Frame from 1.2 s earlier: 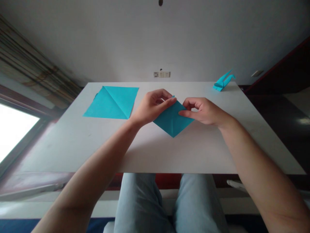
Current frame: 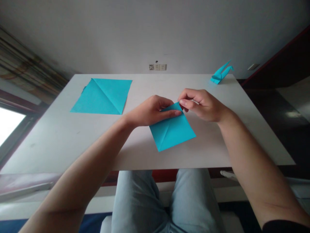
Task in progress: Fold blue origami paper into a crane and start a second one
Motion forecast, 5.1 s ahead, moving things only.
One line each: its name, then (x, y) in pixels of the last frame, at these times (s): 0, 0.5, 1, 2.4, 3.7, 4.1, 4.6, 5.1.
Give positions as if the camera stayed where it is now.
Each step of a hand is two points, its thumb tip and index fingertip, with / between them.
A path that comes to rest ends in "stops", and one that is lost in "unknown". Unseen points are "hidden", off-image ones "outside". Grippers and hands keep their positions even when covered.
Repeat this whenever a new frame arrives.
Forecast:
small folded blue paper square: (170, 127) (171, 125) (168, 127) (170, 126) (173, 93) (177, 84) (174, 93) (176, 93)
left hand: (182, 114)/(167, 118) (181, 110)/(170, 118) (179, 113)/(171, 120) (180, 110)/(171, 118) (155, 69)/(149, 85) (181, 100)/(165, 108) (158, 71)/(157, 84) (166, 94)/(167, 84)
right hand: (175, 105)/(181, 109) (177, 106)/(181, 110) (180, 110)/(184, 113) (182, 105)/(185, 110) (180, 98)/(189, 104) (184, 92)/(193, 100) (181, 97)/(189, 104) (182, 89)/(181, 76)

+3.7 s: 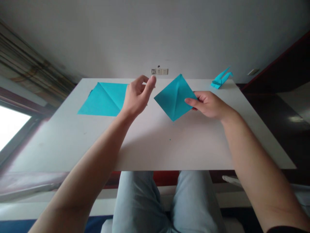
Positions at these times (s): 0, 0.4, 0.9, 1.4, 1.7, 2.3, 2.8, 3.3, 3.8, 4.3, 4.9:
small folded blue paper square: (176, 98) (179, 90) (177, 97) (178, 97) (176, 98) (175, 98) (176, 96) (173, 101) (173, 100) (171, 100) (172, 96)
left hand: (159, 76)/(153, 90) (183, 105)/(168, 111) (162, 77)/(160, 89) (168, 98)/(170, 89) (168, 100)/(169, 83) (169, 97)/(166, 92) (172, 95)/(166, 96) (172, 105)/(164, 104) (173, 100)/(164, 99) (164, 97)/(161, 91) (162, 97)/(159, 97)
right hand: (183, 102)/(190, 108) (186, 97)/(194, 104) (183, 101)/(191, 107) (184, 94)/(183, 81) (181, 98)/(182, 84) (180, 102)/(182, 84) (182, 102)/(182, 97) (177, 105)/(188, 107) (177, 102)/(181, 99) (176, 99)/(178, 92) (182, 94)/(185, 96)

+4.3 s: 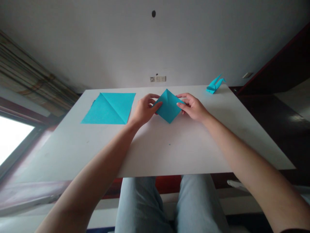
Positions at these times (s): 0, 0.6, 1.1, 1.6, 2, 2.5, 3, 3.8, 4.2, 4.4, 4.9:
left hand: (162, 103)/(159, 98) (161, 104)/(157, 104) (158, 102)/(156, 104) (158, 101)/(157, 104) (158, 100)/(157, 103) (159, 100)/(157, 103) (159, 100)/(157, 103) (157, 101)/(153, 95) (164, 108)/(150, 89) (169, 110)/(164, 98) (167, 108)/(163, 100)
right hand: (173, 105)/(175, 98) (178, 101)/(182, 101) (179, 100)/(181, 100) (179, 99)/(181, 98) (180, 99)/(181, 98) (178, 100)/(181, 98) (178, 100)/(181, 98) (175, 114)/(173, 105) (175, 105)/(174, 92) (174, 103)/(175, 98) (173, 109)/(175, 98)

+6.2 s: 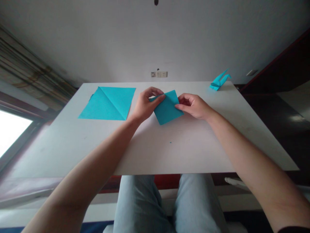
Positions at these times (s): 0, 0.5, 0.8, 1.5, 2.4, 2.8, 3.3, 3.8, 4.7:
small folded blue paper square: (167, 107) (173, 116) (173, 117) (167, 127) stops
left hand: (163, 96)/(161, 96) (165, 110)/(165, 108) (163, 113)/(160, 114) (161, 123)/(161, 112) (157, 125)/(159, 119) (162, 129)/(162, 118) (162, 131)/(162, 115) (162, 131)/(165, 119) (163, 132)/(165, 118)
right hand: (172, 108)/(176, 104) (174, 108)/(173, 104) (172, 115)/(171, 109) (167, 125)/(165, 115) (169, 125)/(162, 120) (169, 124)/(163, 120) (169, 123)/(164, 120) (168, 124)/(160, 116) (170, 123)/(161, 114)

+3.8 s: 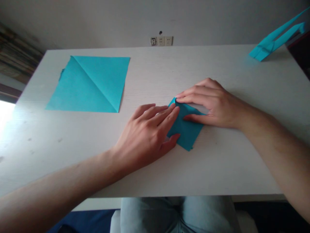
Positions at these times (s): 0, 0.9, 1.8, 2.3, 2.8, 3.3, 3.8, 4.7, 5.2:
left hand: (176, 130)/(182, 111) (177, 131)/(179, 109) (179, 134)/(178, 100) (179, 136)/(179, 108) (191, 154)/(181, 110) (194, 159)/(185, 109) (178, 139)/(191, 111) (168, 114)/(169, 103) (164, 114)/(170, 119)
right hand: (183, 116)/(171, 105) (186, 114)/(172, 102) (185, 114)/(172, 112) (183, 114)/(172, 106) (184, 115)/(171, 105) (183, 115)/(170, 108) (184, 113)/(170, 101) (182, 111)/(179, 111) (184, 113)/(185, 114)

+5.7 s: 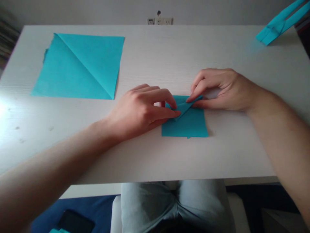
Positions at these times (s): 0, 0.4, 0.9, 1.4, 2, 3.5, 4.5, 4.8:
small folded blue paper square: (184, 116) (183, 116) (184, 117) (183, 117) (185, 117) (187, 110) stops
left hand: (170, 110)/(176, 115) (169, 110)/(174, 115) (171, 112)/(175, 115) (171, 111)/(173, 117) (172, 129)/(174, 119) (185, 136)/(183, 117) (184, 134)/(184, 117) (183, 132)/(185, 119)
right hand: (190, 106)/(188, 105) (187, 106)/(183, 104) (184, 103)/(184, 102) (184, 118)/(183, 103) (184, 113)/(182, 100) (181, 97)/(178, 85) (186, 96)/(179, 91) (189, 98)/(179, 89)

